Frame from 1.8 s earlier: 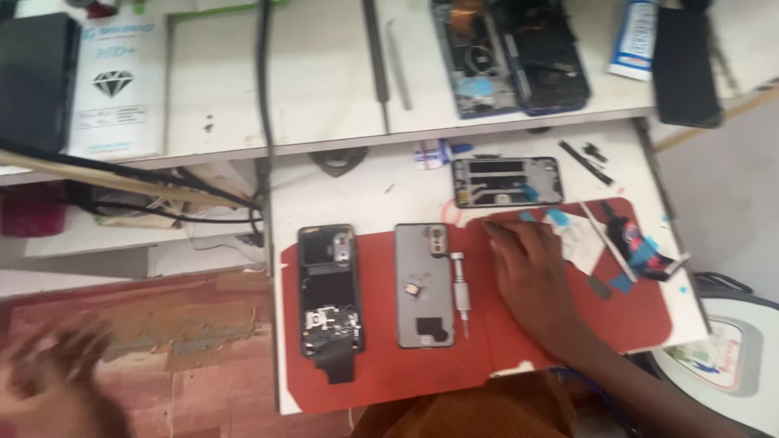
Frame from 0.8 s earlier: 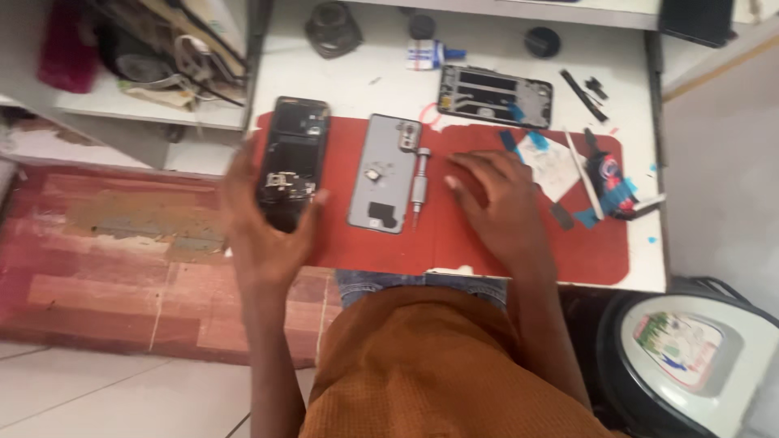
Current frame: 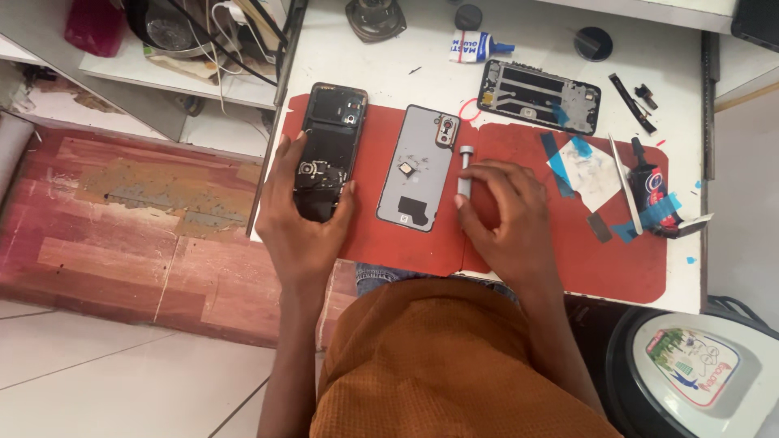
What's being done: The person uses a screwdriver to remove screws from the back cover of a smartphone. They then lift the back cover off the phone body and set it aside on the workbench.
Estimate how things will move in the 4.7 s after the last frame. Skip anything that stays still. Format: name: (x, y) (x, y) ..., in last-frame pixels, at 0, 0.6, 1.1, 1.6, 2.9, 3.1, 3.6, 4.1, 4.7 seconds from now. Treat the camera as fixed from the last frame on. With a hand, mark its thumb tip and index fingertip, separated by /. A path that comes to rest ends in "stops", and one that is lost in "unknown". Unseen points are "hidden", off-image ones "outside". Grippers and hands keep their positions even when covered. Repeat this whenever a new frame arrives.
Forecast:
gray phone back cover: (417, 168) (417, 168) (408, 166) (405, 167) (386, 155) (384, 161) (401, 160) (353, 156) (430, 164)
silver precision screwdriver: (464, 185) (467, 187) (471, 184) (469, 189) (471, 191) (471, 193) (490, 194) stops
small square phone component: (405, 168) (405, 168) (405, 168) (397, 174) (419, 187) (419, 187) hidden hidden hidden
left hand: (350, 184)/(299, 135) (356, 175)/(338, 154) (422, 211)/(380, 151) (419, 216)/(374, 142) (386, 184)/(373, 149) (380, 185)/(367, 155) (392, 195)/(379, 166) (344, 187)/(339, 177) (390, 197)/(398, 199)
right hand: (459, 200)/(465, 175) (462, 199)/(459, 182) (464, 192)/(461, 182) (456, 196)/(458, 186) (458, 196)/(461, 187) (457, 198)/(464, 185) (427, 192)/(425, 192) (431, 204)/(423, 186) (448, 210)/(434, 206)

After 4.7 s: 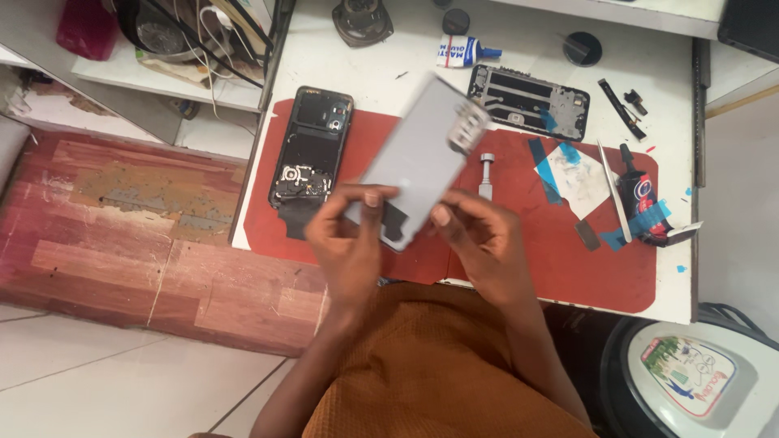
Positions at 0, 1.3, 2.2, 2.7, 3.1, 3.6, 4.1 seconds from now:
gray phone back cover: (420, 159) (426, 109) (460, 84) (435, 86) (424, 85) (431, 84) (455, 98)
left hand: (378, 194)/(388, 196) (433, 124)/(485, 111) (467, 92)/(486, 85) (446, 96)/(457, 83) (435, 88)/(454, 79) (443, 92)/(463, 76) (477, 130)/(487, 89)
right hand: (439, 206)/(425, 202) (521, 195)/(511, 178) (478, 153)/(479, 143) (495, 146)/(494, 137) (542, 126)/(536, 147) (484, 140)/(479, 130) (490, 153)/(492, 138)

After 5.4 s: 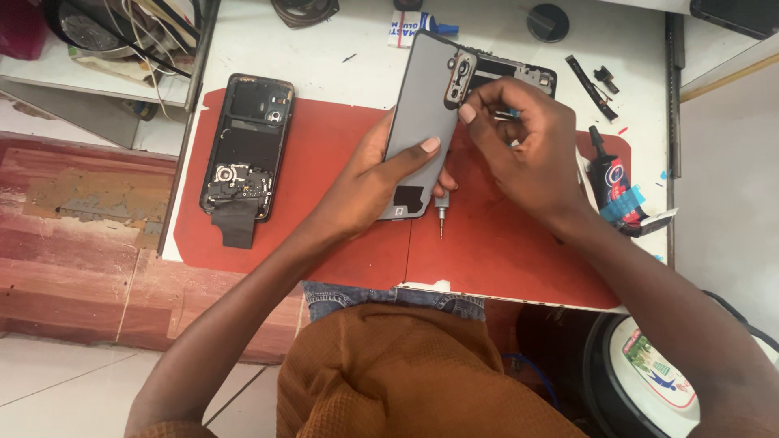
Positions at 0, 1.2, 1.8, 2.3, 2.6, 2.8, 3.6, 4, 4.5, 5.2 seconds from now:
gray phone back cover: (424, 127) (427, 134) (436, 145) (426, 136) (421, 133) (425, 135) (432, 141) (434, 142) (430, 135) (435, 146)
left hand: (434, 138)/(442, 127) (438, 153)/(451, 115) (443, 162)/(456, 118) (429, 147)/(446, 122) (426, 144)/(448, 121) (434, 149)/(457, 134) (444, 154)/(461, 161) (442, 156)/(459, 167) (441, 146)/(462, 150) (448, 159)/(467, 152)
right hand: (466, 111)/(470, 113) (474, 116)/(476, 113) (473, 136)/(478, 133) (523, 85)/(528, 116) (486, 107)/(493, 97) (472, 114)/(477, 108) (474, 121)/(468, 117) (474, 121)/(468, 125) (476, 114)/(469, 119) (476, 122)/(463, 127)

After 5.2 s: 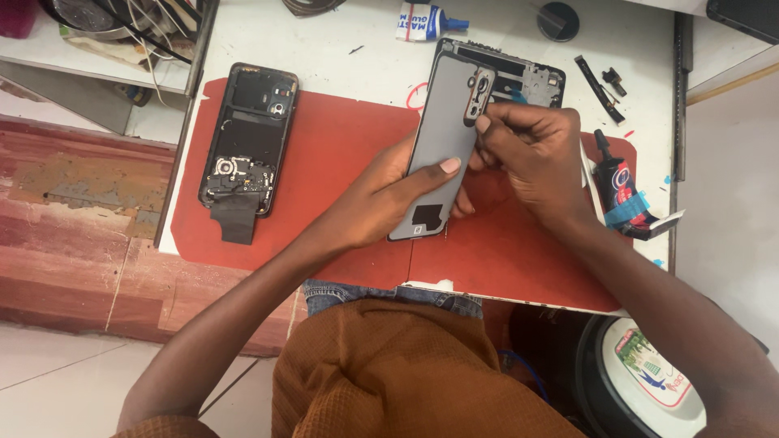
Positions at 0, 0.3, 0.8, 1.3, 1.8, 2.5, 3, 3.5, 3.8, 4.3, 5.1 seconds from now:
left hand: (453, 159)/(472, 152) (454, 158)/(471, 157) (449, 151)/(469, 153) (450, 156)/(467, 149) (443, 147)/(462, 146) (442, 152)/(462, 154) (444, 156)/(463, 162) (442, 152)/(462, 152) (444, 155)/(465, 155) (448, 159)/(464, 167) (439, 154)/(457, 154)

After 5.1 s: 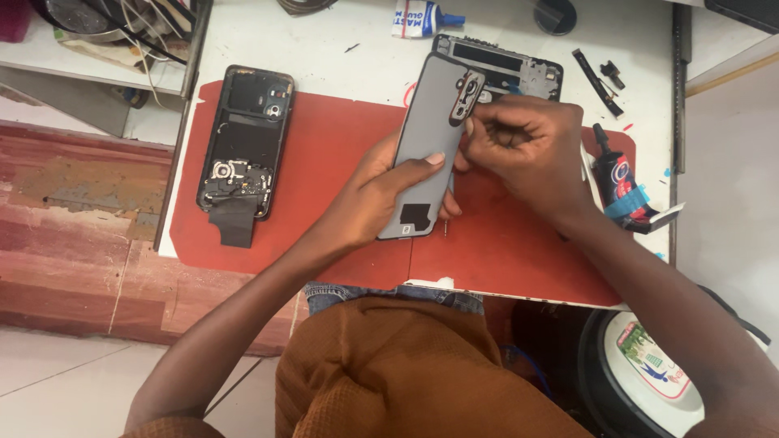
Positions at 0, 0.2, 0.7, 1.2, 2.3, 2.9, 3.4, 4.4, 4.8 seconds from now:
gray phone back cover: (430, 146) (430, 148) (427, 141) (419, 139) (427, 154) (428, 150) (420, 150) (422, 159) (424, 159)
left hand: (436, 152)/(454, 151) (435, 154)/(453, 164) (428, 149)/(449, 144) (422, 143)/(441, 144) (437, 167)/(455, 138) (427, 150)/(446, 147) (423, 148)/(439, 152) (432, 157)/(452, 143) (431, 156)/(450, 151)
right hand: (468, 125)/(465, 122) (469, 126)/(466, 122) (484, 124)/(477, 124) (551, 88)/(539, 115) (471, 133)/(468, 128) (490, 133)/(485, 130) (493, 112)/(501, 141) (466, 143)/(460, 131) (470, 144)/(468, 124)

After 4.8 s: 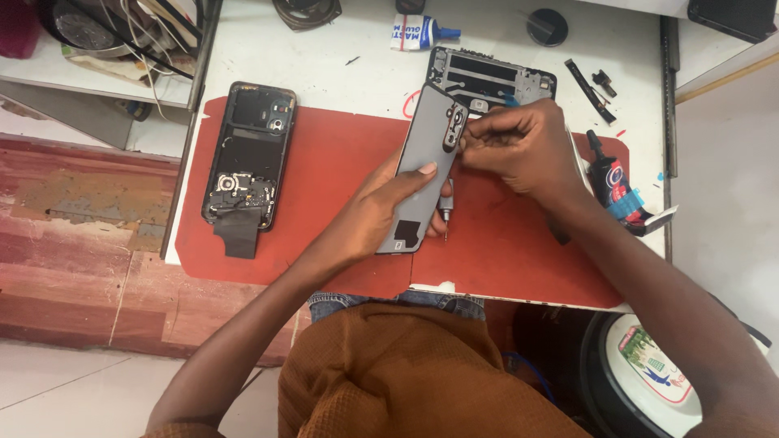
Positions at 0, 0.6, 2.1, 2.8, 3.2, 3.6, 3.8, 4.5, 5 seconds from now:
gray phone back cover: (421, 168) (416, 166) (418, 170) (392, 121) (339, 182) (362, 224) (378, 253) (376, 249) (364, 255)
left hand: (429, 165)/(447, 160) (423, 163)/(439, 157) (425, 164)/(442, 155) (263, 135)/(360, 33) (348, 160)/(407, 113) (385, 206)/(436, 165) (401, 234)/(451, 181) (388, 234)/(440, 182) (381, 244)/(429, 184)
right hand: (466, 152)/(463, 134) (460, 144)/(459, 138) (530, 97)/(526, 109) (482, 101)/(464, 103) (450, 236)/(438, 228) (439, 236)/(428, 234) (441, 238)/(432, 238) (437, 238)/(431, 244) (435, 245)/(431, 250)

